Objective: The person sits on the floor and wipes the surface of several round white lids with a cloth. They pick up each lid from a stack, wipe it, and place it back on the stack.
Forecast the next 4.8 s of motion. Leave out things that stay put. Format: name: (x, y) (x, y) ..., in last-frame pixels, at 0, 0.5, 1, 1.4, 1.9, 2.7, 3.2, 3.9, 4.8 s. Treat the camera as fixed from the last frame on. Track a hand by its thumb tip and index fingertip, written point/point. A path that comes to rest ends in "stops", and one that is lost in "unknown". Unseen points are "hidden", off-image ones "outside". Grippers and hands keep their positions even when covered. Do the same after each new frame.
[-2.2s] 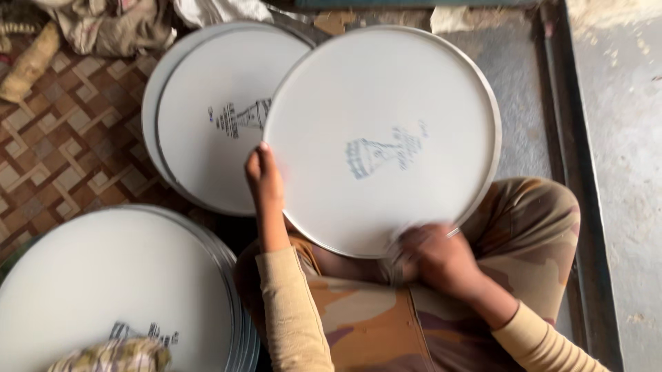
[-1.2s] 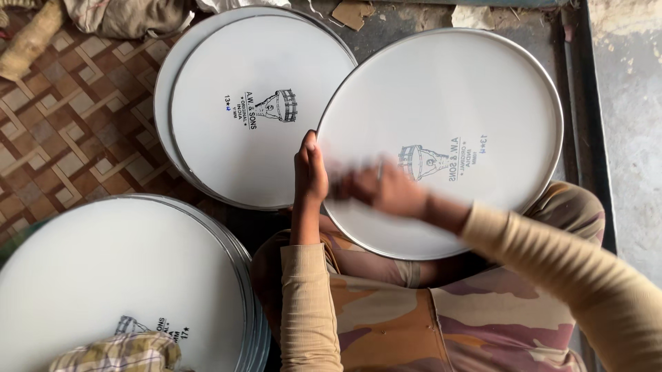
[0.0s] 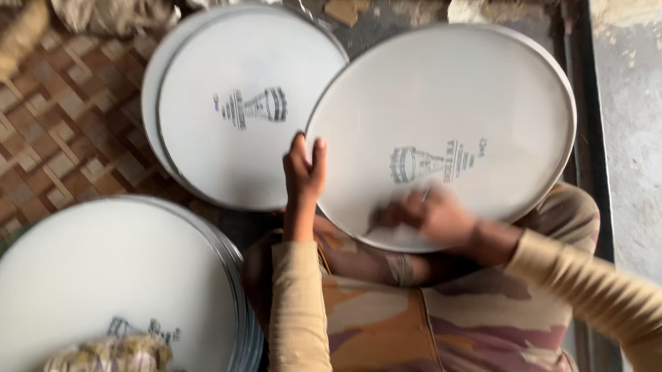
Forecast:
round white lid with printed logo: (441, 138) (438, 142) (432, 141) (419, 147) (422, 150) (424, 144) (422, 147) (436, 133) outside
small crumpled grey cloth: (385, 217) (395, 249) (409, 257) (506, 158) (386, 257) (526, 111) (322, 193) (362, 233) (425, 147)
left hand: (319, 139)/(307, 156) (324, 140)/(314, 155) (319, 137)/(311, 155) (317, 137)/(306, 157) (310, 141)/(308, 157) (319, 143)/(308, 159) (306, 154)/(305, 160) (335, 142)/(318, 141) outside
right hand: (405, 220)/(396, 201) (427, 227)/(407, 215) (442, 219)/(422, 210) (522, 161)/(521, 158) (396, 251)/(380, 244) (530, 130)/(539, 111) (340, 204)/(325, 191) (378, 235)/(364, 220) (427, 154)/(431, 145)

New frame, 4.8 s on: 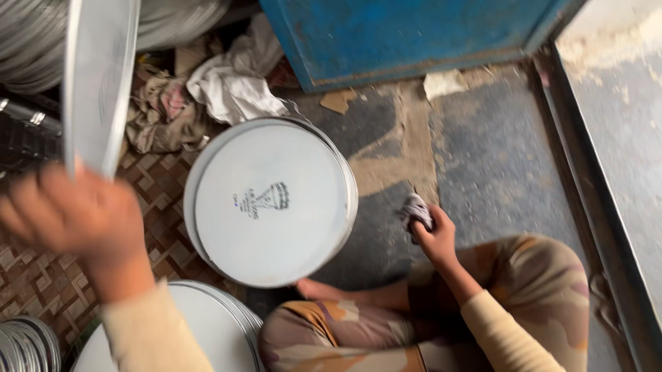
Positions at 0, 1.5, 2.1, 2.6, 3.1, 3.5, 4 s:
round white lid with printed logo: (271, 205) (266, 208) (298, 241) (358, 246) (397, 257) (391, 255) (398, 251)
small crumpled grey cloth: (415, 215) (406, 219) (398, 233) (502, 235) (387, 336) (376, 286) (369, 189)
left hand: (74, 170)/(77, 181) (222, 247)/(199, 263) (288, 272)/(221, 269) (290, 249)/(260, 235) (267, 266)/(291, 246) (309, 236)/(307, 240) (302, 244)/(304, 231)
right hand: (418, 222)/(421, 212) (408, 225)/(416, 212) (399, 227)/(392, 221) (505, 241)/(495, 221) (422, 327)/(404, 317) (398, 286)/(384, 275) (373, 211)/(369, 207)

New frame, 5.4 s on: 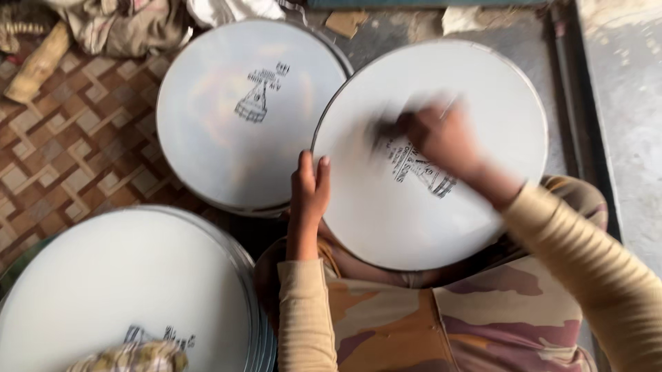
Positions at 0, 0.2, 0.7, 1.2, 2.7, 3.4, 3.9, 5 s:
round white lid with printed logo: (429, 155) (432, 163) (428, 153) (410, 155) (404, 163) (409, 156) (419, 145) (432, 160)
small crumpled grey cloth: (391, 128) (464, 59) (484, 50) (459, 153) (383, 260) (437, 148) (371, 222) (362, 274)
left hand: (328, 158)/(320, 167) (328, 161)/(318, 172) (324, 160)/(313, 173) (312, 149)/(300, 159) (318, 140)/(301, 154) (318, 144)/(301, 160) (322, 141)/(305, 156) (331, 149)/(313, 161)
right hand: (416, 139)/(415, 132) (455, 106)/(453, 91) (470, 112)/(468, 101) (477, 174)/(465, 162) (408, 266)/(396, 249) (447, 173)/(436, 160) (400, 221)/(388, 205) (398, 251)/(383, 223)

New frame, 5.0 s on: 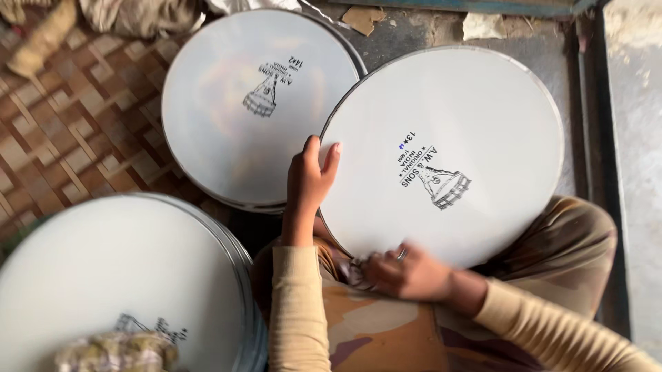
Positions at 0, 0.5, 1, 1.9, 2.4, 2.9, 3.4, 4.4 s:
round white lid with printed logo: (441, 160) (443, 152) (436, 152) (435, 147) (439, 142) (362, 177) (362, 166) (415, 154)
small crumpled grey cloth: (361, 272) (338, 249) (361, 170) (492, 110) (536, 171) (539, 176) (505, 170) (423, 82)
left hand: (336, 143)/(317, 154) (336, 161)/(319, 156) (348, 173)/(324, 157) (341, 151)/(316, 154) (321, 257)/(305, 252) (427, 240)/(431, 241) (262, 141)/(252, 147) (293, 127)/(299, 148)
right hand: (399, 250)/(385, 221) (360, 227)/(346, 219) (393, 188)/(382, 176) (506, 140)/(500, 128) (523, 184)/(536, 178) (529, 182)/(534, 170) (497, 173)/(502, 163) (415, 122)/(410, 113)

